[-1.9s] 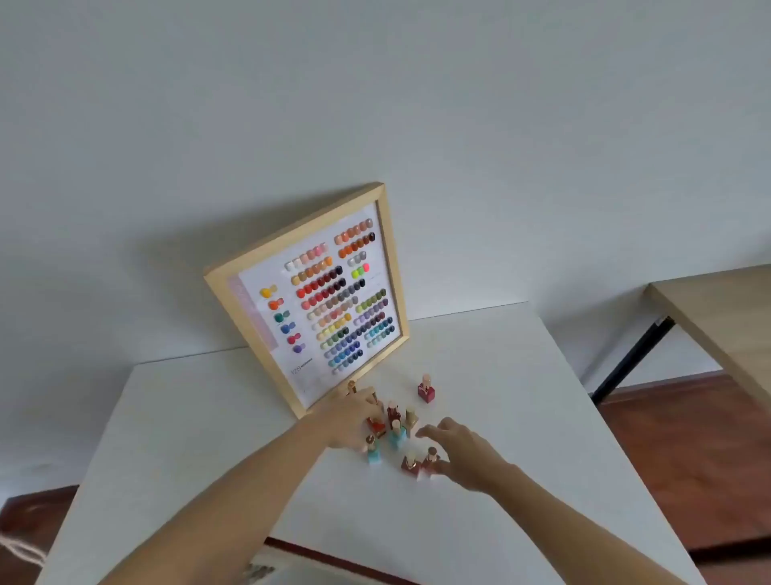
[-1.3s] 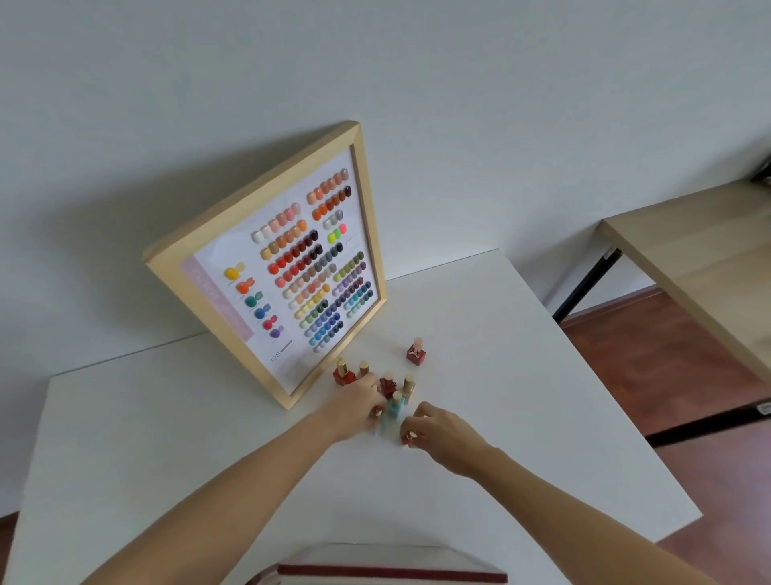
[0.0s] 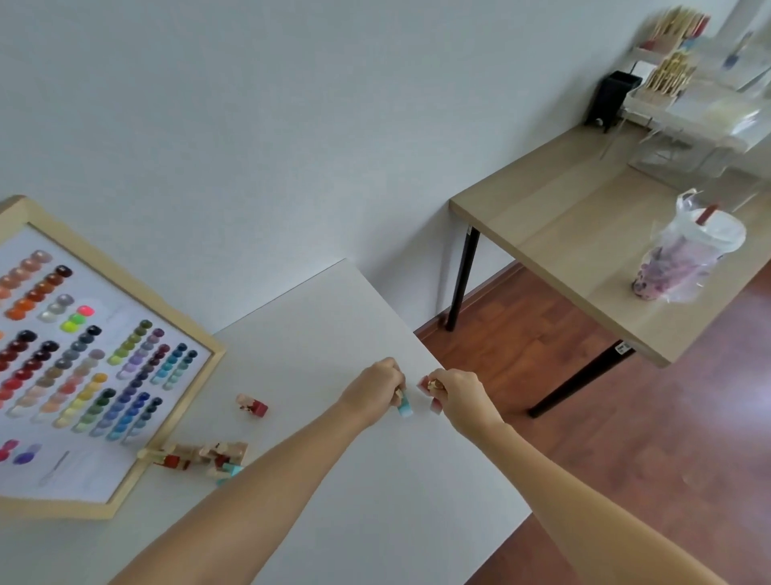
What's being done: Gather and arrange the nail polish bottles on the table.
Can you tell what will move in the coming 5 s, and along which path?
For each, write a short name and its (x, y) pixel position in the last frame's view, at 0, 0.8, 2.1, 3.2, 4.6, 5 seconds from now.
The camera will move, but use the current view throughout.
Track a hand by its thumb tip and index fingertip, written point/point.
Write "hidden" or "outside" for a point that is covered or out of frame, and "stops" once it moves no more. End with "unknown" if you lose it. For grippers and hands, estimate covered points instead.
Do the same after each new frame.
turquoise nail polish bottle: (227, 473) (227, 473) (237, 477) (382, 471) (407, 398) (420, 417)
orange-red nail polish bottle: (170, 460) (170, 460) hidden (260, 497) (385, 391) (382, 394)
beige nail polish bottle: (236, 451) (236, 451) (239, 448) (386, 450) (423, 388) (422, 391)
beige nail polish bottle: (186, 452) (186, 452) (196, 459) (275, 474) (394, 376) (395, 372)
left hand: (391, 383)/(397, 387) (398, 415)/(401, 360) (157, 467)/(175, 453) (262, 470)/(264, 470) (373, 393)/(372, 363) (242, 442)/(240, 409)
right hand: (438, 394)/(429, 388) (426, 398)/(439, 366) (222, 476)/(226, 470) (382, 465)/(381, 455) (409, 414)/(407, 395) (313, 412)/(311, 403)

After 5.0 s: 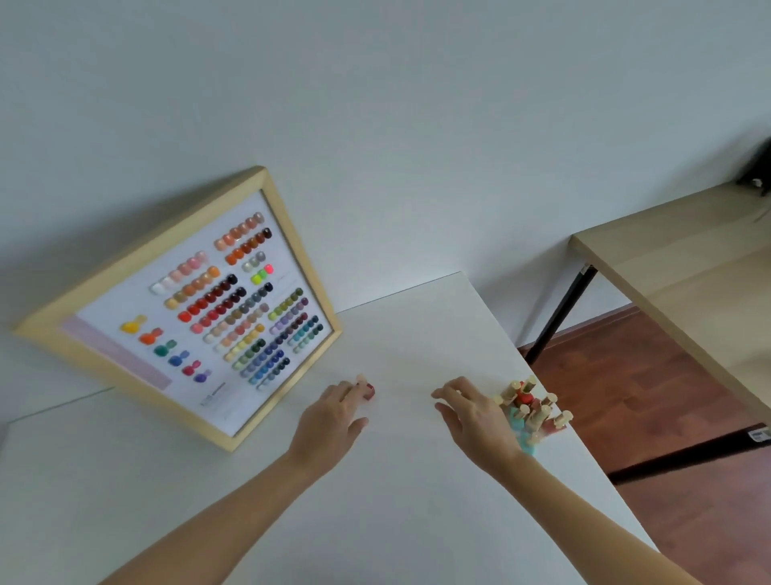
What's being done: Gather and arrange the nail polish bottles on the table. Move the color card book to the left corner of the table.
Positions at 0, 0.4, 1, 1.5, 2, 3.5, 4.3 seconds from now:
dark red nail polish bottle: (366, 390) (363, 387) (401, 412) (537, 482) (554, 445) outside hidden
dark red nail polish bottle: (335, 424) (336, 426) (370, 427) (483, 443) (516, 440) outside hidden
left hand: (367, 417)/(369, 387) (331, 421)/(338, 407) (365, 425)/(372, 418) (477, 435)/(482, 433) (505, 429)/(514, 423) outside outside
right hand: (440, 407)/(437, 398) (370, 390)/(360, 370) (409, 407)/(405, 403) (555, 483)/(543, 473) (565, 446)/(552, 442) outside outside/(184, 572)

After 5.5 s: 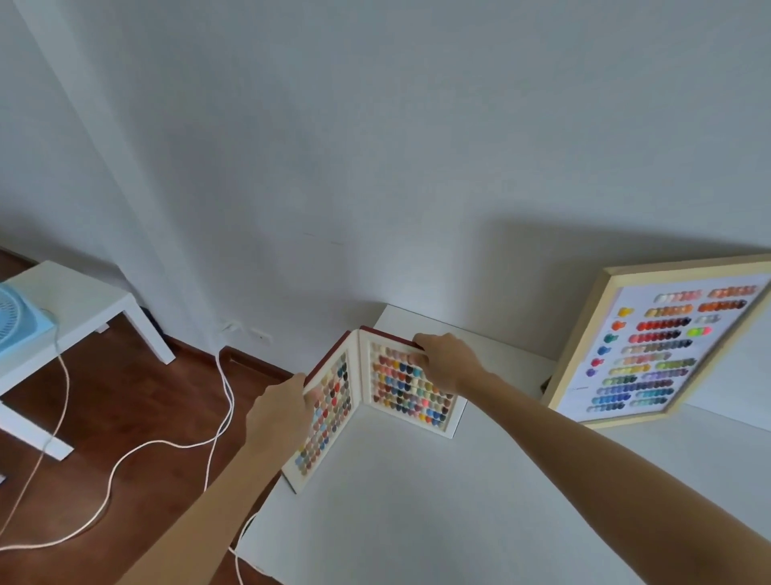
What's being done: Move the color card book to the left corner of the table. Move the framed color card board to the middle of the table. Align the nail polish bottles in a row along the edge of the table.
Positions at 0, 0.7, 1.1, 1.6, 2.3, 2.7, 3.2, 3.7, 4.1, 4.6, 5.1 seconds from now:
wooden framed color card board: (657, 346) (657, 346) (657, 346) (651, 348) (636, 346) (645, 335) (645, 337) (632, 324) stops
left hand: (316, 383)/(304, 388) (528, 360)/(523, 320) (626, 400)/(607, 354) (595, 376)/(577, 342) (570, 338)/(562, 324) (572, 317)/(565, 299) (572, 323)/(563, 301) (618, 341)/(607, 297) (746, 437)/(741, 398) outside outside
right hand: (410, 352)/(412, 352) (579, 340)/(568, 329) outside/(758, 382) (740, 375)/(750, 362) (729, 372)/(736, 372) (729, 370)/(739, 367) (726, 374)/(742, 368) outside outside outside outside

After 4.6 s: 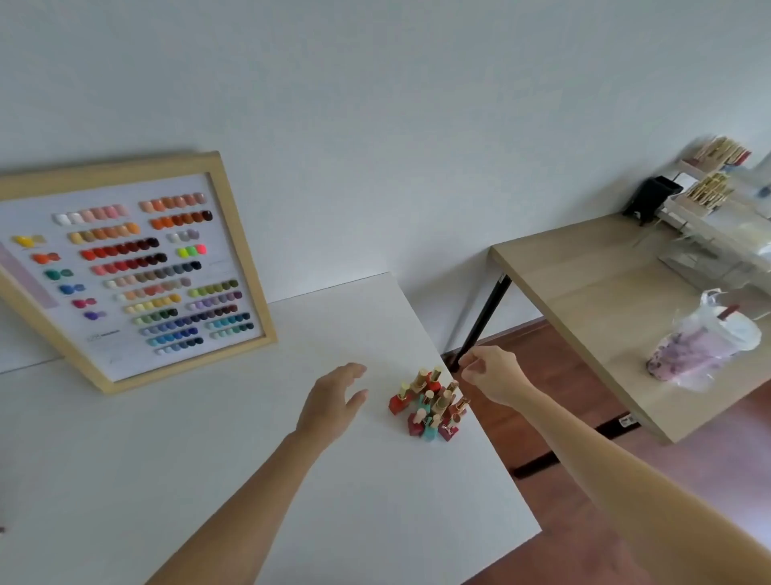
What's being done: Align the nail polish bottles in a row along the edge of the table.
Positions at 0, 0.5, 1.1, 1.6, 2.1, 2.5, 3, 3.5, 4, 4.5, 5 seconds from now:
orange-red nail polish bottle: (434, 382) (438, 373) (401, 358) (399, 362) (399, 366) (383, 356) (378, 359) (380, 354) (373, 291) (368, 264) (369, 265)
orange-red nail polish bottle: (399, 400) (401, 397) (388, 377) (391, 383) (393, 382) (381, 370) (375, 372) (378, 368) (373, 304) (370, 277) (371, 278)
pair of dusty pink nail polish bottles: (455, 402) (455, 402) (455, 402) (455, 402) (451, 387) (431, 354) (428, 354) (415, 346) (398, 290) (384, 266) (385, 267)
left hand: (365, 391)/(365, 369) (402, 392)/(403, 385) (389, 373)/(388, 355) (390, 382)/(394, 351) (401, 387)/(398, 363) (392, 373)/(378, 353) (386, 377)/(374, 355) (386, 372)/(375, 349) (375, 309)/(368, 293) (366, 281)/(370, 283) (379, 300)/(364, 290)
right hand: (468, 373)/(462, 367) (439, 364)/(434, 362) (416, 350)/(398, 350) (464, 423)/(435, 378) (449, 404)/(428, 376) (427, 372)/(420, 337) (427, 374)/(420, 346) (417, 362)/(409, 339) (400, 305)/(395, 288) (394, 280)/(385, 277) (406, 298)/(404, 285)

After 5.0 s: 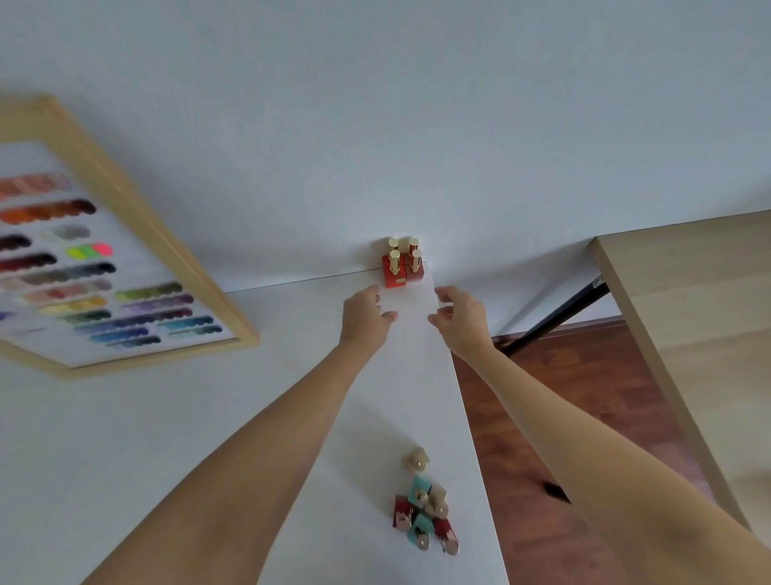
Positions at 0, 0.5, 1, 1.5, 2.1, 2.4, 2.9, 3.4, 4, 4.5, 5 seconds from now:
dark red nail polish bottle: (447, 536) (447, 536) (447, 536) (447, 536) (448, 553) (448, 563) (352, 530) (370, 527) (371, 549) (360, 490) (338, 315)
dark red nail polish bottle: (402, 514) (402, 514) (398, 523) (376, 554) (371, 568) (369, 576) (369, 576) (369, 576) (377, 568) (361, 507) (340, 324)
beige nail polish bottle: (438, 502) (438, 502) (442, 498) (432, 465) (434, 474) (434, 474) (430, 462) (417, 456) (414, 471) (400, 438) (372, 306)
beige nail polish bottle: (417, 460) (417, 460) (417, 460) (417, 460) (417, 460) (417, 460) (417, 460) (404, 452) (402, 469) (391, 429) (368, 295)
left hand: (395, 314)/(378, 293) (376, 503)/(387, 489) (392, 535)/(405, 519) (374, 558)/(398, 524) (448, 556)/(455, 540) (440, 551)/(448, 538) (344, 534)/(343, 523) (373, 524)/(363, 517) (380, 560)/(384, 535) (358, 489)/(361, 470) (333, 317)/(339, 306)
right hand: (434, 315)/(437, 292) (462, 500)/(450, 495) (448, 512)/(446, 500) (437, 476)/(439, 469) (458, 482)/(437, 446) (453, 478)/(433, 445) (449, 472)/(411, 442) (428, 470)/(401, 441) (406, 468)/(398, 452) (401, 418)/(398, 409) (379, 281)/(380, 284)

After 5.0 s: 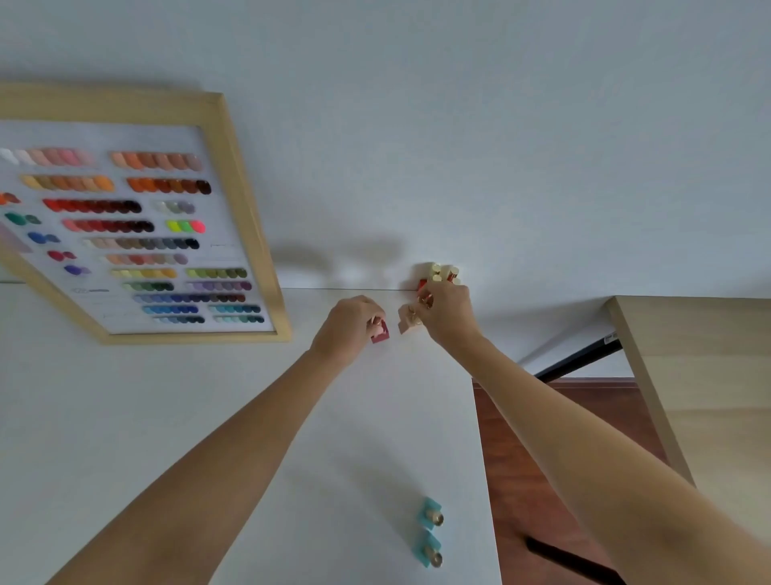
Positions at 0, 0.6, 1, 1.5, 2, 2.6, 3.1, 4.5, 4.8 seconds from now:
dark red nail polish bottle: (378, 326) (387, 285) (389, 287) (396, 284) stops
dark red nail polish bottle: (379, 334) (390, 298) (393, 298) stops
turquoise nail polish bottle: (431, 514) (431, 514) (431, 514) (431, 514) (431, 514) (421, 526) (419, 526) (371, 285) (380, 283)
turquoise nail polish bottle: (430, 551) (430, 551) (430, 551) (430, 551) (430, 551) (426, 536) (426, 535) (372, 299) (379, 296)
beige nail polish bottle: (407, 323) (411, 294) stops
beige nail polish bottle: (407, 312) (411, 278) stops
left hand: (373, 327)/(380, 317) (394, 315)/(382, 278) (408, 313)/(388, 295) (410, 310)/(395, 304) (395, 433)/(407, 413) (432, 561)/(408, 522) (434, 556)/(417, 514) (374, 310)/(366, 293) (380, 308)/(374, 293)
right hand: (423, 301)/(422, 304) (428, 272)/(424, 274) (455, 310)/(464, 290) (447, 306)/(447, 307) (461, 411)/(456, 399) (462, 521)/(433, 509) (474, 504)/(442, 488) (407, 397)/(428, 363) (407, 396)/(428, 364)

